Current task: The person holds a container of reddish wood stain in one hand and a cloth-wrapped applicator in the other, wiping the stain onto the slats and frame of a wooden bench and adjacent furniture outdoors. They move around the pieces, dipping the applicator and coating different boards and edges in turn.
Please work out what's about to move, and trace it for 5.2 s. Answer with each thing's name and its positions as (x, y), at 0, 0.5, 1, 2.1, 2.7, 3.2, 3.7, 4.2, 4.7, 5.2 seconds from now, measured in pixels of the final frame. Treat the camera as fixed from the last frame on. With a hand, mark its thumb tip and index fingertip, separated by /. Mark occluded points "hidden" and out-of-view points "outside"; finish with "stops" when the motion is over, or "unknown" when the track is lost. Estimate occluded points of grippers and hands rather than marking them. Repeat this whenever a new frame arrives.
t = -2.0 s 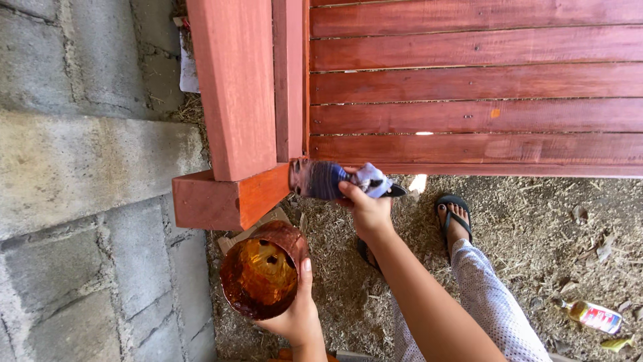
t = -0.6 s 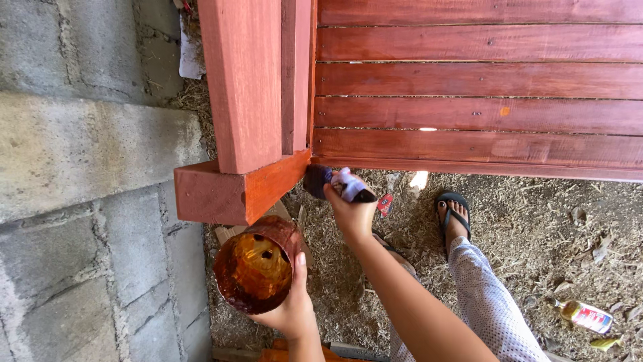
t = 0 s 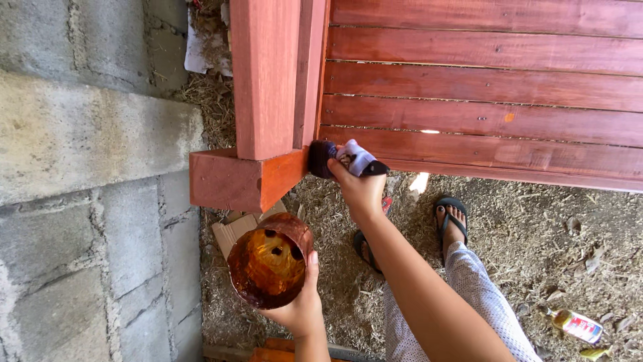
cut plastic bottle stain container: (269, 262) (263, 265) (268, 269) (279, 264) (278, 263) (275, 269) (275, 278) (302, 280) (412, 240) (550, 254)
cloth-wrapped paintbrush: (346, 161) (366, 178) (345, 171) (389, 146) (349, 184) (345, 168) (328, 205) (440, 168) outside hidden
left hand: (311, 257)/(251, 261) (302, 257)/(247, 262) (307, 261)/(248, 267) (319, 256)/(259, 260) (319, 255)/(264, 257) (315, 259)/(258, 267) (320, 265)/(257, 273) (346, 267)/(267, 284) (472, 239)/(348, 229) outside/(447, 242)
right hand: (329, 155)/(338, 144) (361, 176)/(367, 163) (326, 173)/(332, 157) (379, 135)/(397, 131) (330, 184)/(337, 172) (329, 166)/(337, 152) (304, 216)/(314, 187) (408, 181)/(423, 150) outside outside

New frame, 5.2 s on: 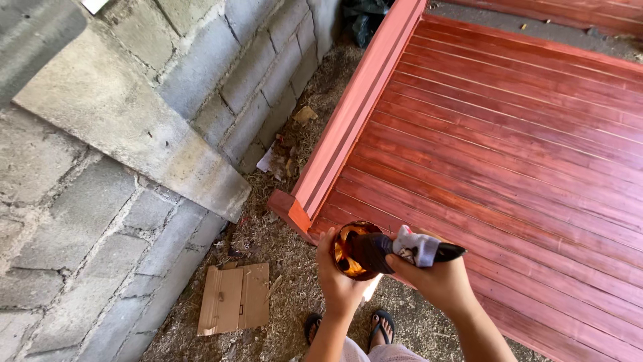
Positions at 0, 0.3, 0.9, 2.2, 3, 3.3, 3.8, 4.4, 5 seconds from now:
cut plastic bottle stain container: (354, 250) (363, 248) (369, 227) (254, 226) (246, 226) (240, 234) (238, 233) (235, 228) (242, 223)
cloth-wrapped paintbrush: (402, 249) (392, 242) (382, 232) (348, 193) (303, 179) (296, 180) (288, 186) (280, 178) (270, 164)
left hand: (381, 264)/(331, 233) (382, 255)/(342, 226) (388, 236)/(353, 210) (276, 234)/(231, 222) (271, 222)/(227, 232) (265, 228)/(219, 242) (263, 226)/(218, 243) (260, 221)/(213, 240) (267, 218)/(219, 234)
right hand: (391, 259)/(396, 241) (383, 258)/(391, 234) (377, 248)/(380, 218) (341, 198)/(350, 191) (292, 184)/(291, 172) (289, 181)/(288, 164) (283, 192)/(283, 183) (279, 189)/(278, 179) (267, 166)/(275, 155)

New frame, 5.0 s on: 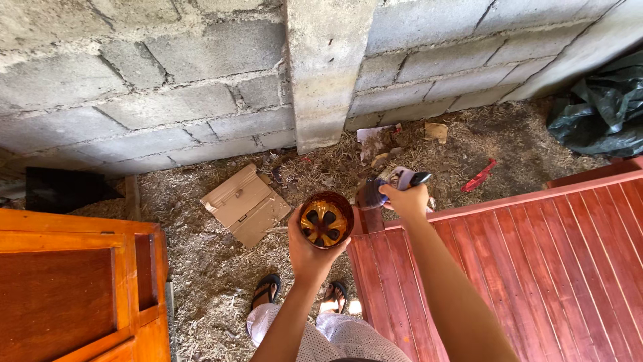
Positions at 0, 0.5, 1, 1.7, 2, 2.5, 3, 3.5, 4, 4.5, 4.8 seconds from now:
cut plastic bottle stain container: (325, 220) (327, 222) (335, 220) (338, 219) (334, 219) (343, 217) (339, 219) (342, 215) (352, 218) (365, 221) (377, 218)
cloth-wrapped paintbrush: (392, 187) (401, 190) (407, 216) (417, 202) (424, 239) (413, 238) (402, 229) (416, 210) (437, 231) (440, 252) (467, 248)
left hand: (347, 238)/(301, 208) (349, 241)/(304, 209) (357, 240)/(312, 207) (360, 237)/(314, 205) (356, 236)/(311, 205) (364, 237)/(320, 202) (361, 238)/(317, 202) (361, 236)/(320, 198) (371, 240)/(334, 201) (383, 242)/(352, 203) (393, 242)/(364, 198)
right hand: (388, 187)/(404, 184) (395, 188)/(415, 181) (395, 212)/(403, 198) (405, 207)/(419, 198) (409, 234)/(416, 225) (397, 233)/(408, 224) (394, 226)/(401, 214) (409, 204)/(422, 199) (427, 228)/(438, 221) (429, 240)/(445, 254) (454, 237)/(473, 248)

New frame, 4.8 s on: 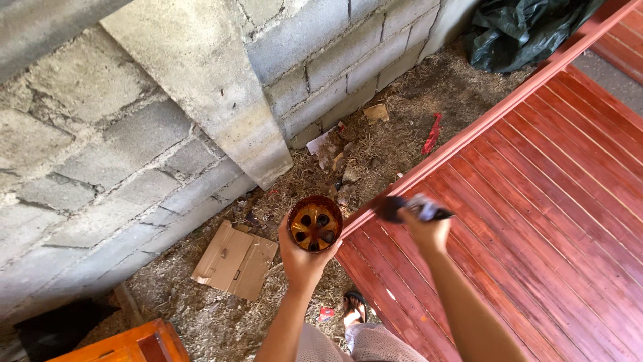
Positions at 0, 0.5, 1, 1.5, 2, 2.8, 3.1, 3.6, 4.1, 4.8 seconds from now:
cut plastic bottle stain container: (314, 224) (306, 209) (285, 171) (318, 168) (391, 145) (488, 167) (480, 160) (449, 187) (396, 229) (441, 201)
cloth-wrapped paintbrush: (412, 210) (403, 221) (384, 267) (431, 243) (455, 245) (382, 256) (362, 197) (356, 192) (332, 208) (370, 184)
left hand: (339, 238)/(294, 212) (328, 227)/(288, 198) (299, 195)/(273, 154) (319, 193)/(318, 148) (380, 170)/(397, 129) (457, 177)/(509, 164) (444, 159)/(505, 161) (415, 178)/(471, 195) (368, 210)/(417, 244) (411, 185)/(464, 213)
right hand: (397, 206)/(416, 208) (389, 221)/(400, 219) (373, 257)/(384, 259) (423, 232)/(436, 235) (451, 230)/(461, 239) (387, 249)/(392, 259) (359, 194)/(369, 204) (346, 192)/(358, 198) (325, 210)/(334, 219) (371, 178)/(374, 191)

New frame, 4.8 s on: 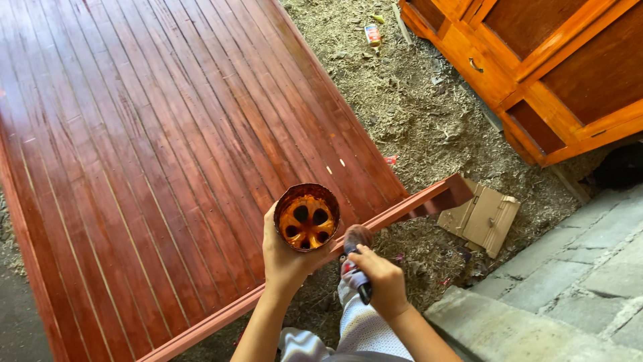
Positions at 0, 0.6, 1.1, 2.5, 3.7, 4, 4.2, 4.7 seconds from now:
cut plastic bottle stain container: (306, 217) (191, 288) (193, 291) (192, 267) (236, 257) (248, 252) (247, 255) (302, 244)
cloth-wrapped paintbrush: (356, 264) (284, 302) (227, 301) (325, 249) (425, 203) (392, 236) (341, 279) (404, 237)
left hand: (333, 239)/(289, 201) (229, 309)/(166, 269) (220, 301)/(148, 272) (219, 277)/(152, 258) (263, 273)/(207, 241) (275, 270)/(220, 235) (275, 273)/(220, 237) (324, 265)/(282, 222)
right hand: (353, 272)/(353, 255) (276, 301)/(273, 294) (212, 317)/(208, 296) (316, 255)/(323, 246) (411, 203)/(420, 192) (388, 232)/(387, 223) (339, 283)/(335, 267) (402, 241)/(399, 227)

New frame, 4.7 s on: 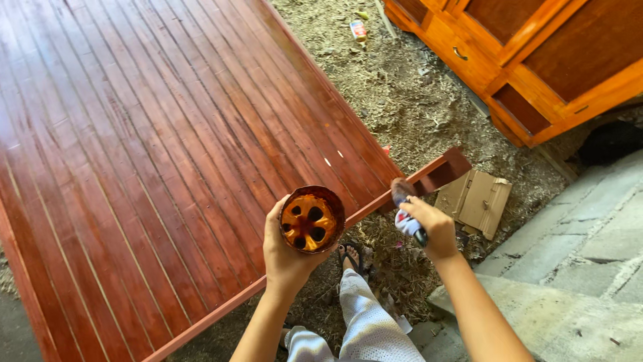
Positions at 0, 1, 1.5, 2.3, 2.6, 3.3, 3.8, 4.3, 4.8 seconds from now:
cut plastic bottle stain container: (311, 219) (243, 239) (54, 350) (71, 350) (80, 350) outside outside outside outside
cloth-wrapped paintbrush: (408, 212) (341, 250) (193, 347) (245, 288) (283, 282) (295, 274) (195, 324) outside (205, 319)
left hand: (335, 239)/(289, 198) (274, 254)/(214, 225) (117, 341)/(16, 354) (126, 345)/(37, 353) (134, 342)/(49, 353) (125, 351)/outside outside outside outside
right hand: (407, 217)/(402, 203) (345, 253)/(338, 239) (201, 354)/(186, 346) (260, 299)/(231, 287) (290, 292)/(267, 278) (304, 284)/(282, 274) (213, 334)/(188, 331) outside (221, 336)/(192, 324)

